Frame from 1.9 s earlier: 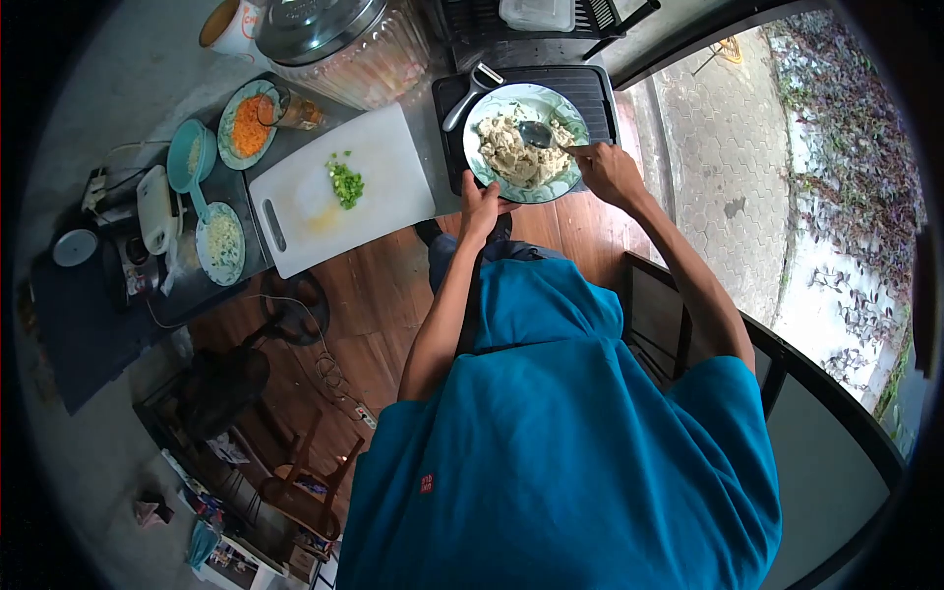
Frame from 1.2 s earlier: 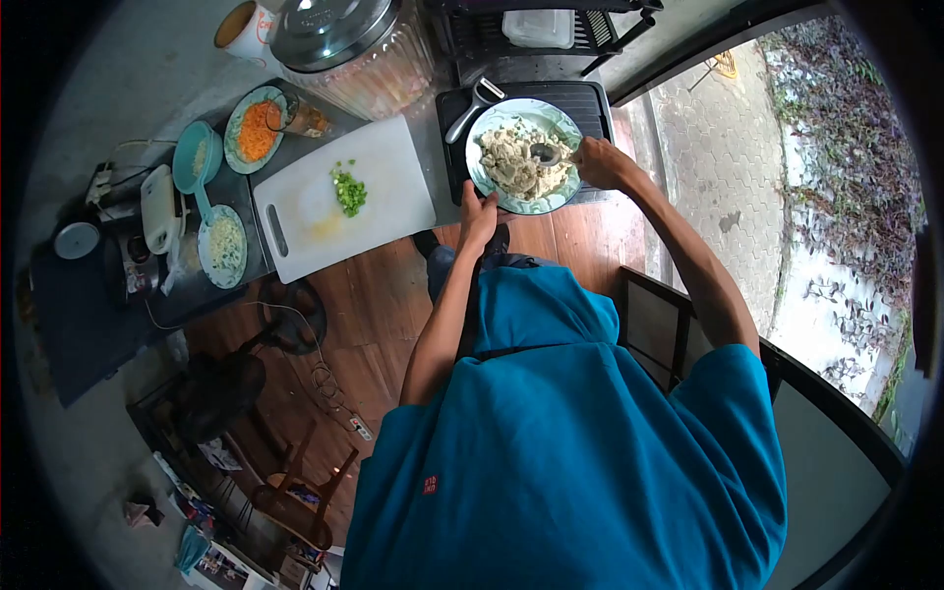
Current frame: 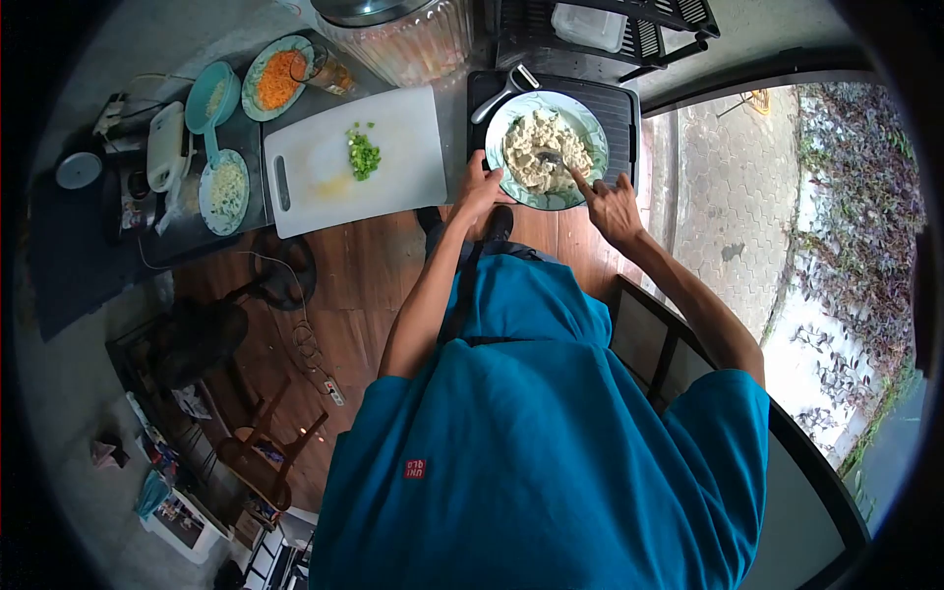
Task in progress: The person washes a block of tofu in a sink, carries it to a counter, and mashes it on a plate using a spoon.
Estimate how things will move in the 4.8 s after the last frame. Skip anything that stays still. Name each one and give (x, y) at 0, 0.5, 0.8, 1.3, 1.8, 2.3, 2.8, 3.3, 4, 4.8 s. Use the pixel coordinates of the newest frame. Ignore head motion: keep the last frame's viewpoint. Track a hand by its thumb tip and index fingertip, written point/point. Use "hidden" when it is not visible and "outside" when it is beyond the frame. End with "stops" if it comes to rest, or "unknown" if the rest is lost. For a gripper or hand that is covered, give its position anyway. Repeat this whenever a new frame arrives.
metal spoon: (561, 164) (572, 148) (571, 162) (564, 161) (562, 173) (561, 177) (612, 162) (598, 158) (574, 161) (612, 152)
left hand: (503, 170)/(483, 151) (504, 172)/(493, 157) (508, 180)/(501, 169) (511, 183)/(499, 169) (516, 184)/(508, 172) (514, 182)/(509, 174) (523, 199)/(519, 192) (520, 195)/(514, 189) (516, 188)/(508, 173) (516, 185)/(508, 171)
right hand: (599, 193)/(577, 168) (605, 180)/(593, 164) (594, 182)/(590, 182) (595, 191)/(585, 178) (571, 182)/(565, 179) (566, 192)/(564, 187) (628, 192)/(626, 182) (612, 198)/(610, 178) (592, 202)/(585, 173) (626, 189)/(624, 166)

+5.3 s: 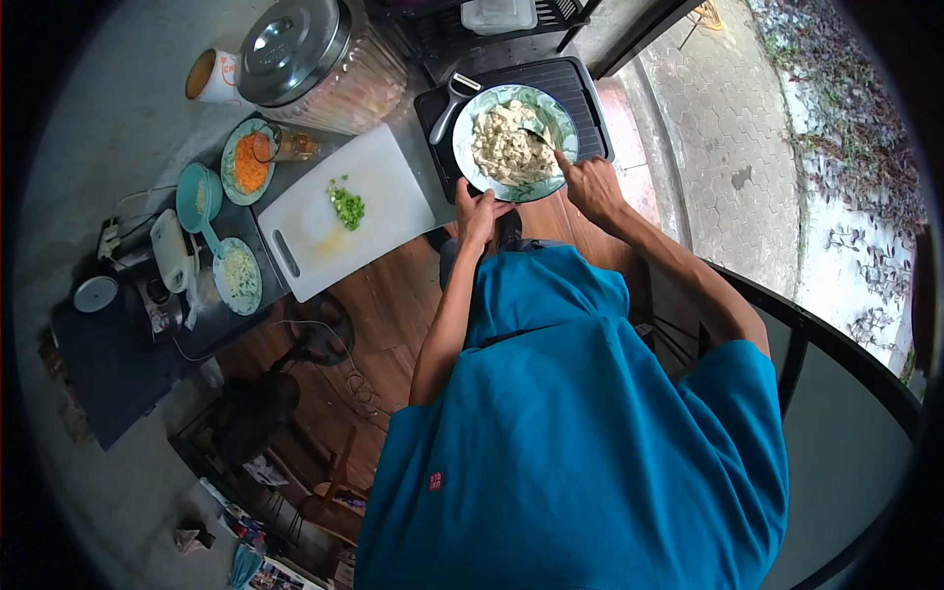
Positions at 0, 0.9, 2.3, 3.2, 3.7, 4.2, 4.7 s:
metal spoon: (544, 140) (544, 133) (555, 127) (572, 127) (538, 143) (557, 133) (546, 148)
right hand: (575, 173)/(559, 148) (566, 139)/(573, 141) (579, 159)/(570, 136) (593, 155)/(583, 138) (563, 184)/(551, 149) (577, 169)/(570, 143) (572, 180)/(559, 151)

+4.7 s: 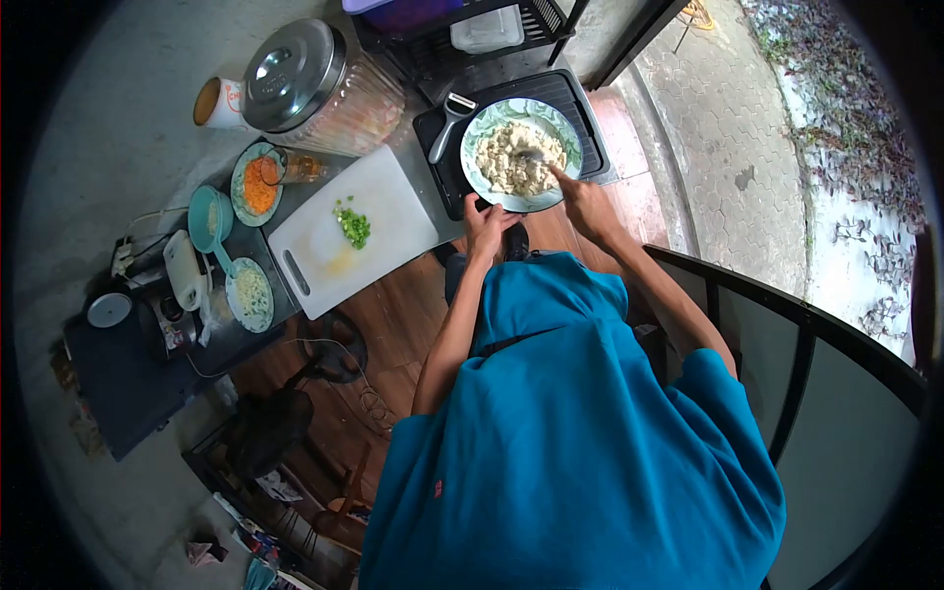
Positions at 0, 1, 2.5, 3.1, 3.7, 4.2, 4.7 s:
metal spoon: (540, 161) (526, 174) (510, 181) (533, 168) (528, 163) (522, 179) (506, 178)
right hand: (568, 191)/(553, 163) (551, 191)/(555, 188) (537, 203)/(527, 188) (550, 185)/(552, 182) (548, 177)/(550, 180) (542, 191)/(543, 188) (526, 199)/(530, 195)

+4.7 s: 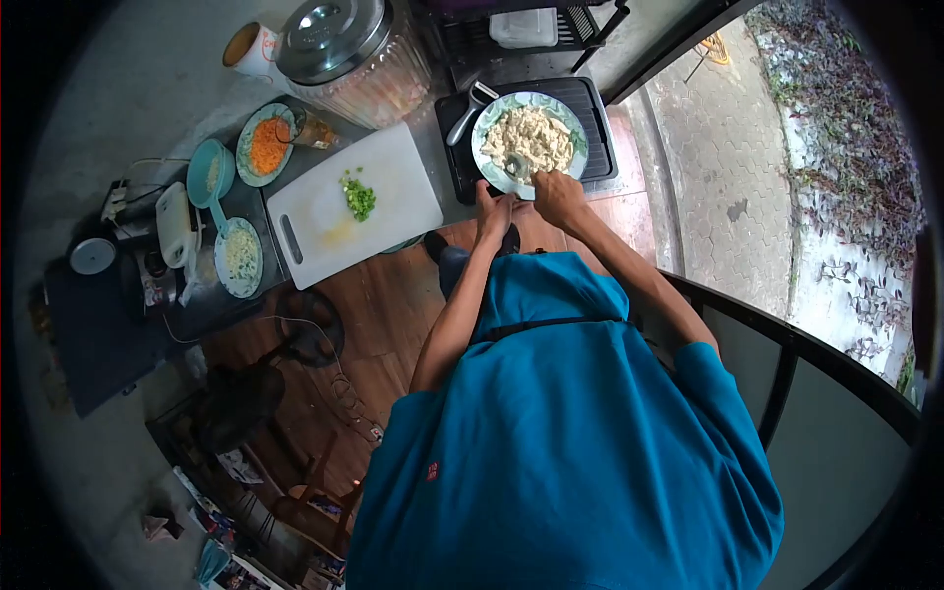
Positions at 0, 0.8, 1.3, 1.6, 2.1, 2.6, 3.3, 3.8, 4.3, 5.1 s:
metal spoon: (521, 168) (542, 146) (561, 144) (566, 128) (543, 148) (558, 152) (572, 165) (574, 149) (557, 160) (557, 159)
left hand: (513, 193)/(498, 182) (494, 187)/(485, 175) (495, 190)/(479, 172) (495, 188)/(477, 170) (497, 188)/(483, 173) (506, 192)/(492, 179) (522, 198)/(495, 174) (520, 199)/(494, 179) (518, 199)/(493, 177) (513, 200)/(478, 182)
right hand: (538, 190)/(542, 188) (567, 166)/(570, 165) (578, 182)/(574, 157) (584, 153)/(579, 138) (568, 178)/(556, 148) (575, 190)/(573, 157) (576, 189)/(575, 168) (582, 179)/(582, 168) (556, 164)/(564, 167) (564, 165)/(567, 163)

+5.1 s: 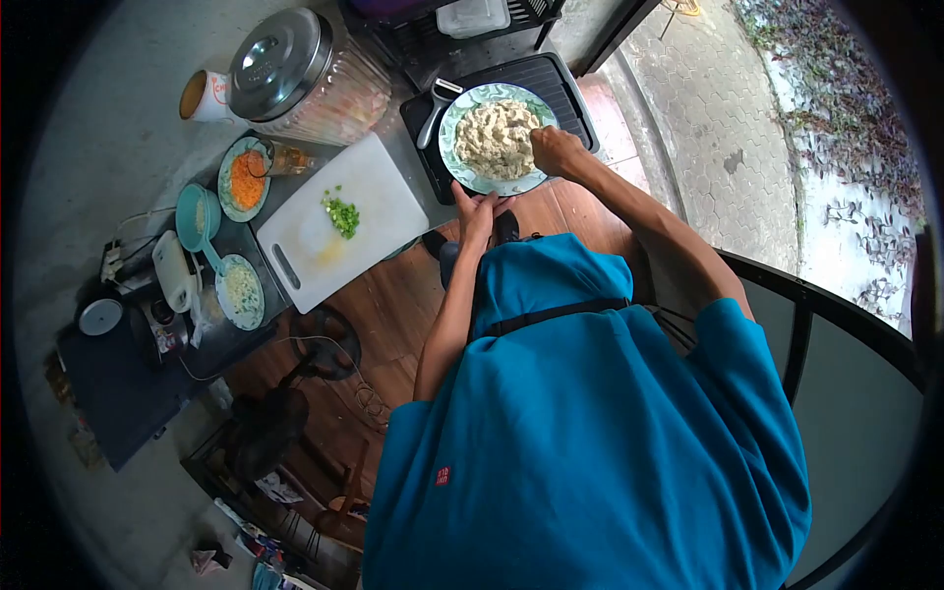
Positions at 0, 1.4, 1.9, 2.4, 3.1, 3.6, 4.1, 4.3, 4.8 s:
metal spoon: (531, 145) (521, 142) (514, 181) (517, 158) (513, 163) (494, 150) (496, 146) (489, 129) (510, 120)
left hand: (494, 193)/(457, 181) (478, 190)/(456, 172) (470, 185)/(462, 174) (477, 184)/(457, 172) (462, 183)/(443, 166) (459, 182)/(440, 164) (456, 181)/(436, 158) stops
right hand: (539, 149)/(542, 146) (552, 151)/(555, 152) (557, 190)/(559, 187) (555, 177)/(540, 165) (548, 183)/(536, 172) (529, 173)/(516, 164) (526, 163)/(517, 153) (520, 146)/(513, 141) (540, 145)/(532, 135)

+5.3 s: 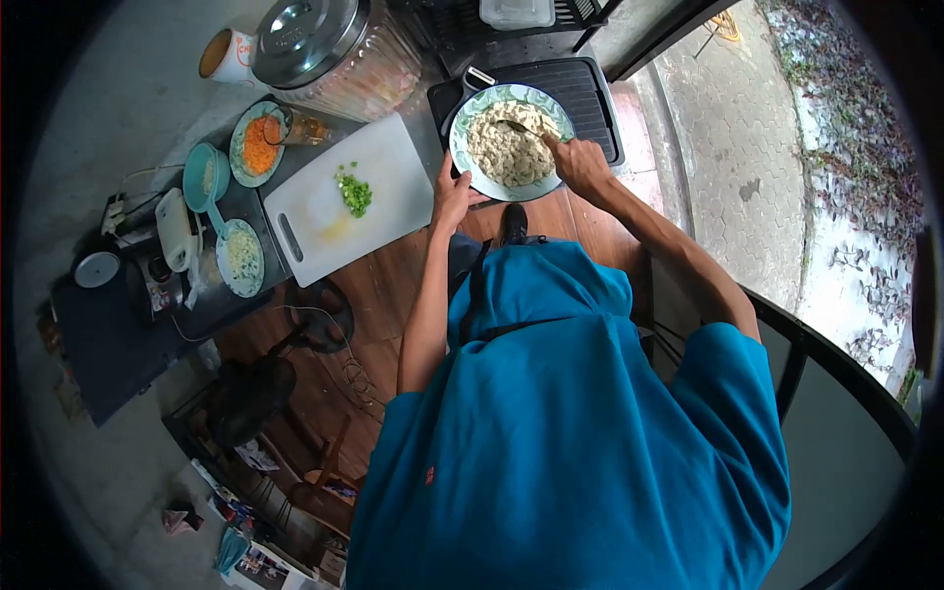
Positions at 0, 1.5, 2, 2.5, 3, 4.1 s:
metal spoon: (528, 130) (543, 136) (541, 141) (536, 155) (537, 141) (531, 147)
right hand: (557, 152)/(549, 138) (572, 170)/(565, 148) (565, 149)/(564, 151) (562, 163)/(566, 164) (569, 148)/(568, 148) (562, 176)/(550, 160)

